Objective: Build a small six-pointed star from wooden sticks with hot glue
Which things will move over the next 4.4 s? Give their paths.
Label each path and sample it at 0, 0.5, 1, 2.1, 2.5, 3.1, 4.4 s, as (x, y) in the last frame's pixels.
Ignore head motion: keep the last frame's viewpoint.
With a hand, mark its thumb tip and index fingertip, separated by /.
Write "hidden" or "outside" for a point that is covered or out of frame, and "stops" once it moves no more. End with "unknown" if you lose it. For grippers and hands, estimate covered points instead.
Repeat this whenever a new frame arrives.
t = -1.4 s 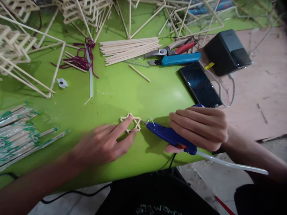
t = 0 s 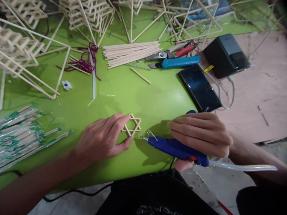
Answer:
blue hot glue gun: (179, 149) (176, 140) (180, 148) (177, 150) (175, 153) (172, 152) (170, 149)
left hand: (128, 133)/(129, 117) (128, 134)/(129, 116) (135, 141)/(128, 118) (132, 138)/(134, 121) (131, 139)/(135, 121) (131, 138)/(135, 121) (134, 137)/(133, 120)
right hand: (177, 164)/(171, 136) (169, 150)/(171, 128) (177, 165)/(171, 135) (168, 163)/(172, 138) (165, 165)/(173, 139) (162, 160)/(171, 138) (165, 156)/(168, 137)

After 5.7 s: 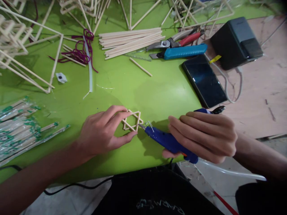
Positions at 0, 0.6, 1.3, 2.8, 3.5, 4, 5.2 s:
blue hot glue gun: (172, 143) (173, 142) (172, 145) (172, 143) (175, 146) (179, 142) (181, 133)
small six-pointed wooden stick star: (133, 121) (133, 120) (133, 120) (132, 121) (132, 122) (132, 122) (142, 130)
left hand: (134, 130)/(131, 114) (134, 131)/(130, 114) (134, 131)/(129, 114) (134, 131)/(129, 115) (135, 133)/(128, 115) (128, 132)/(132, 114) (136, 149)/(135, 137)
right hand: (166, 147)/(170, 132) (167, 144)/(171, 131) (165, 153)/(170, 132) (167, 152)/(172, 132) (168, 154)/(171, 133) (170, 153)/(173, 130) (168, 141)/(176, 122)

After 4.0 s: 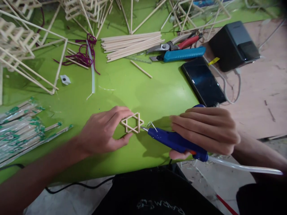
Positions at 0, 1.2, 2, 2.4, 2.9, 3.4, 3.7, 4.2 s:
blue hot glue gun: (178, 142) (180, 133) (182, 134) (181, 137) (180, 144) (181, 145) (178, 144) (176, 141)
small six-pointed wooden stick star: (133, 122) (143, 130) (138, 124) (136, 123) (134, 124) stops
left hand: (129, 132)/(133, 114) (137, 148)/(136, 136) (136, 135)/(137, 129) (135, 134)/(134, 115) (131, 133)/(134, 115) stops
right hand: (170, 152)/(173, 129) (168, 141)/(175, 122) (173, 143)/(178, 123) (175, 145)/(178, 126) (170, 147)/(178, 130) (169, 156)/(181, 134) (168, 148)/(179, 132) (167, 146)/(177, 131)

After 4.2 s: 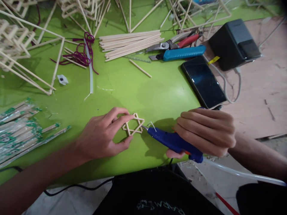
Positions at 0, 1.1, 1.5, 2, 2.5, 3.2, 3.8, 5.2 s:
blue hot glue gun: (176, 142) (173, 146) (172, 146) (172, 146) (172, 146) (172, 146) (171, 147) (176, 144)
right hand: (168, 147)/(177, 131) (168, 153)/(170, 133) (166, 153)/(169, 134) (167, 152)/(168, 134) (167, 154)/(168, 134) (167, 154)/(168, 134) (166, 154)/(167, 134) (169, 153)/(172, 133)

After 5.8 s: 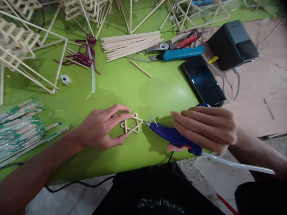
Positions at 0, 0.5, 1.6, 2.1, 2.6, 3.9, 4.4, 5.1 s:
blue hot glue gun: (177, 137) (178, 139) (181, 143) (179, 144) hidden (162, 141) stops
small six-pointed wooden stick star: (132, 123) (132, 123) (131, 122) (129, 117) (133, 122) (134, 127) stops
left hand: (128, 132)/(133, 116) (128, 132)/(133, 116) (125, 129)/(130, 103) (119, 122)/(127, 96) (127, 131)/(133, 106) (125, 132)/(140, 110) (122, 131)/(139, 110) (122, 130)/(136, 109)
right hand: (169, 144)/(175, 126) (170, 146)/(175, 128) (174, 153)/(174, 130) (170, 159)/(170, 132) unknown

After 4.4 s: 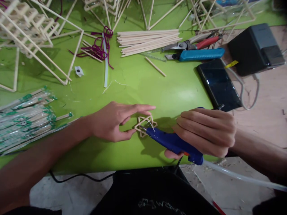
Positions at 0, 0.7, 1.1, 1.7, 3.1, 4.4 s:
left hand: (132, 129)/(154, 109) (133, 128)/(151, 107) (133, 127)/(150, 108) stops
right hand: (167, 146)/(177, 132) (167, 144)/(177, 132) (167, 145)/(178, 131) (171, 152)/(172, 133) (170, 149)/(174, 132) (173, 149)/(176, 131)

